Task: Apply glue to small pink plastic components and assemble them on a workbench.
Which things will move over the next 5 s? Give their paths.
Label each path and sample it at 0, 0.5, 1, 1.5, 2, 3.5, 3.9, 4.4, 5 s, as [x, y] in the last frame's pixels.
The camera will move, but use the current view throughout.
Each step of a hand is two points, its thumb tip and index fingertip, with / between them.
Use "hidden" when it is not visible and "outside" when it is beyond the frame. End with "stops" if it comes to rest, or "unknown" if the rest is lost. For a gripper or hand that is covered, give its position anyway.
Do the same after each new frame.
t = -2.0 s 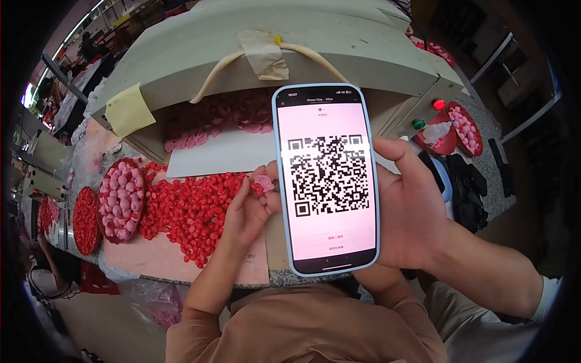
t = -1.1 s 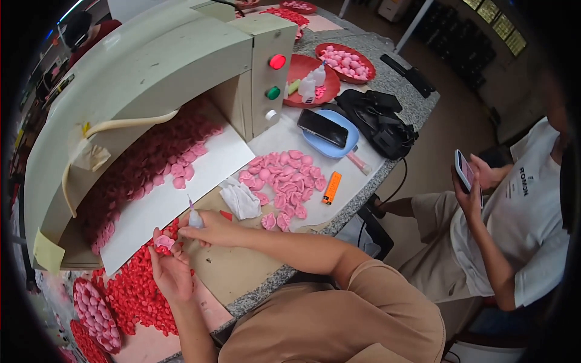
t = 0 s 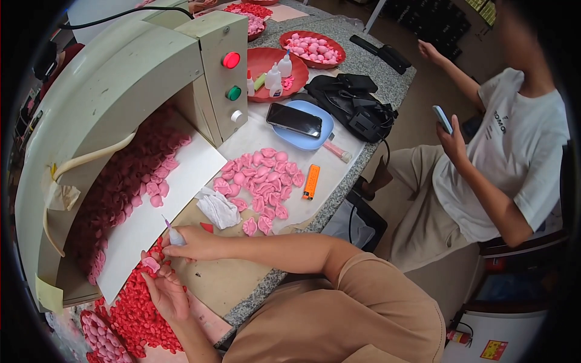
small glue bottle with purple nozzle: [175, 237] [177, 236] [172, 241] [179, 225] [181, 219] [182, 234] stops
pink half shell with red feet: [150, 265] [151, 264] [146, 270] [162, 260] [175, 257] hidden [177, 258] stops
left hand: [142, 274]/[144, 251] [142, 273]/[146, 250] [136, 280]/[140, 257] [147, 270]/[156, 247] [161, 264]/[169, 246] unknown
right hand: [168, 252]/[168, 249] [169, 251]/[171, 248] [165, 259]/[167, 247] [177, 228]/[174, 224] [175, 221]/[178, 215] [178, 245]/[178, 232] stops

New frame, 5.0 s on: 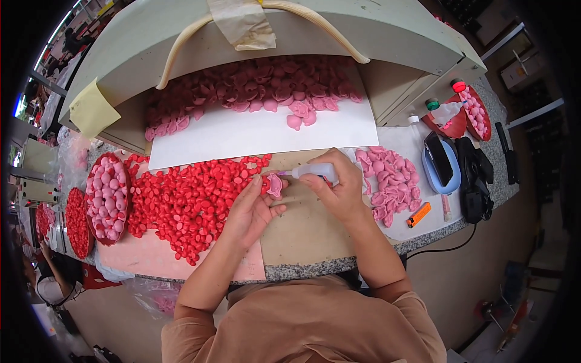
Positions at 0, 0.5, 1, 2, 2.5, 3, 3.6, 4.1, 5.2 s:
small glue bottle with purple nozzle: [316, 172] [314, 176] [315, 179] [314, 180] [317, 178] [317, 178] [313, 180] [307, 186] [313, 178]
pink half shell with red feet: [273, 185] [273, 183] [271, 178] [269, 172] [267, 171] [266, 171] [265, 169] [264, 169] [268, 175]
left hand: [254, 177]/[276, 174] [253, 178]/[274, 170] [255, 179]/[270, 164] [263, 184]/[263, 157] [262, 183]/[262, 157] [262, 182]/[261, 157] [261, 183]/[260, 156] [258, 182]/[258, 157] [255, 178]/[266, 158]
right hand: [301, 179]/[313, 166] [298, 183]/[311, 167] [295, 189]/[310, 168] [294, 192]/[312, 169] [297, 189]/[314, 167] [296, 188]/[313, 167] [293, 192]/[310, 170] [288, 200]/[305, 174] [300, 184]/[310, 171]

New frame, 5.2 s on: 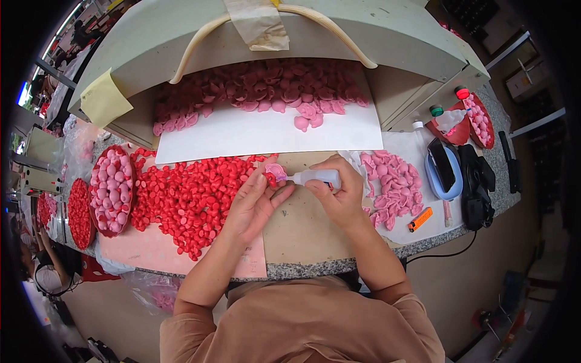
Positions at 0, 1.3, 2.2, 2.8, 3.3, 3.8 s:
small glue bottle with purple nozzle: [319, 178] [391, 218] [335, 219] [340, 186] [334, 185] [324, 194]
pink half shell with red feet: [274, 174] [267, 172] [259, 164] [275, 174] [288, 181] [291, 184]
pink plastic half shell: hidden [363, 212] [318, 210] [322, 174] [305, 179] [298, 183]
left hand: [261, 176]/[273, 158] [251, 175]/[266, 160] [238, 166]/[258, 156] [256, 172]/[275, 163] [271, 179]/[289, 169] [276, 181]/[292, 171]
right hand: [305, 183]/[316, 171] [379, 221]/[381, 207] [324, 224]/[318, 205] [334, 173]/[317, 170] [307, 187]/[304, 168] [302, 195]/[300, 175]

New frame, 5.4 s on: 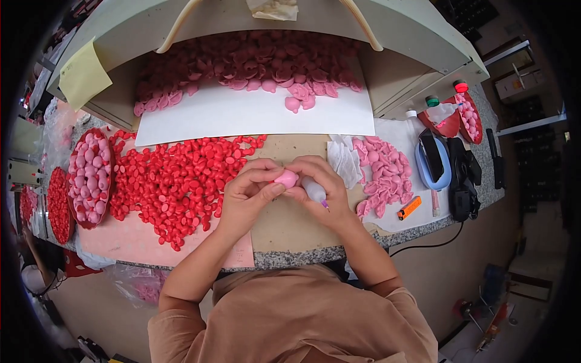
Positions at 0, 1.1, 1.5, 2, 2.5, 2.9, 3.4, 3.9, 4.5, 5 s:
small glue bottle with purple nozzle: [314, 191] [303, 178] [303, 178] [304, 179] [303, 179] [301, 181] [298, 185] [299, 184] [298, 184] [302, 169]
pink half shell with red feet: [281, 180] [261, 171] [260, 171] [261, 172] [261, 171] [261, 170] [266, 172] [265, 172] [265, 171] [261, 161]
pink plastic half shell: [289, 179] [263, 176] [262, 176] [263, 177] [263, 176] [262, 174] [267, 175] [267, 175] [267, 175] [267, 166]
left hand: [280, 190]/[280, 174] [248, 182]/[250, 166] [247, 182]/[251, 166] [247, 183]/[250, 167] [248, 182]/[251, 166] [248, 181]/[249, 164] [253, 185]/[253, 169] unknown
right hand: [288, 193]/[290, 168] [275, 184]/[274, 165] [275, 183]/[272, 168] [276, 183]/[270, 169] [274, 183]/[274, 167] [265, 186]/[264, 162] [263, 190]/[267, 164] [264, 189]/[268, 164] [265, 189]/[268, 163] [274, 170]/[266, 153]

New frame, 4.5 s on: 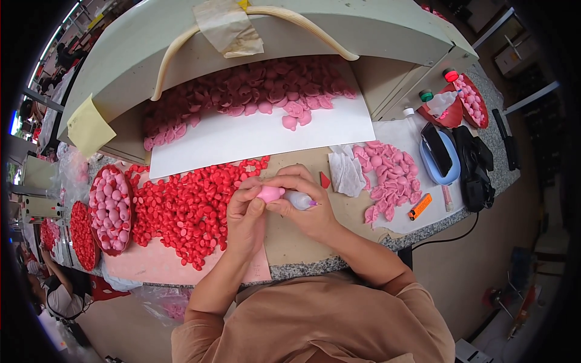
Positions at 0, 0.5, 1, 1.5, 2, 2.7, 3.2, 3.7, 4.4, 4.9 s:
small glue bottle with purple nozzle: [300, 200] [304, 185] [303, 190] [307, 194] [290, 196] [339, 171] [364, 167] [300, 175] [301, 181] [297, 194]
pink half shell with red feet: [268, 191] [264, 182] [270, 187] [271, 188] [267, 182] [234, 174] [272, 180] [268, 184] [270, 185] [259, 178]
pink plastic half shell: [270, 194] [270, 186] [275, 192] [277, 192] [265, 189] [233, 179] [269, 182] hidden hidden hidden
white wiping cloth: [346, 171] [346, 171] [346, 171] [346, 171] [346, 171] [346, 171] [329, 165] [273, 185] [276, 180] [272, 198]
left hand: [259, 204]/[256, 190] [267, 196]/[247, 172] [272, 202]/[246, 169] [273, 204]/[248, 168] [271, 196]/[249, 171] [239, 185]/[226, 164] [269, 190]/[268, 168] [271, 194]/[266, 176] [272, 193]/[269, 179] [261, 188]/[253, 174]
right hand: [269, 208]/[269, 184] [276, 189]/[268, 173] [278, 195]/[272, 178] [278, 197]/[275, 178] [279, 184]/[264, 174] [312, 170]/[311, 159] [343, 161]/[347, 154] [279, 175]/[282, 172] [283, 176]/[284, 169] [282, 193]/[280, 182]

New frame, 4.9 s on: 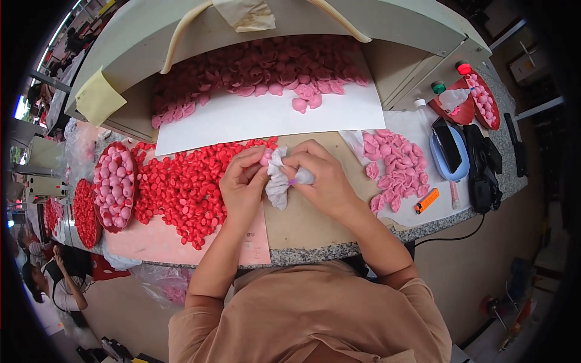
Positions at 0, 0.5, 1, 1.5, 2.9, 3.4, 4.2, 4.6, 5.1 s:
small glue bottle with purple nozzle: [304, 176] [322, 173] [323, 183] [322, 167] [369, 144] [349, 146] [303, 167] [282, 169] [310, 153]
pink half shell with red feet: [266, 158] [268, 155] [258, 150] [255, 150] hidden hidden hidden hidden hidden
pink plastic half shell: hidden [266, 159] [254, 153] [251, 153] hidden hidden hidden hidden hidden
white wiping cloth: [278, 178] [292, 165] [293, 194] [301, 206] stops
pink plastic half shell: hidden hidden hidden hidden [305, 106] [279, 107] [229, 143] [209, 141] [256, 164]
left hand: [268, 168]/[261, 154] [269, 169]/[261, 150] [255, 161]/[248, 140] [254, 161]/[247, 139] [306, 126]/[303, 100] [274, 105]/[283, 97] [212, 149]/[227, 128] [187, 145]/[204, 126] [269, 156]/[275, 148]
right hand: [289, 174]/[287, 163] [303, 166]/[298, 151] [303, 192]/[292, 181] [298, 173]/[292, 165] [361, 122]/[342, 124] [328, 135]/[323, 137] [289, 170]/[287, 162] [284, 170]/[273, 155] [289, 157]/[292, 151]

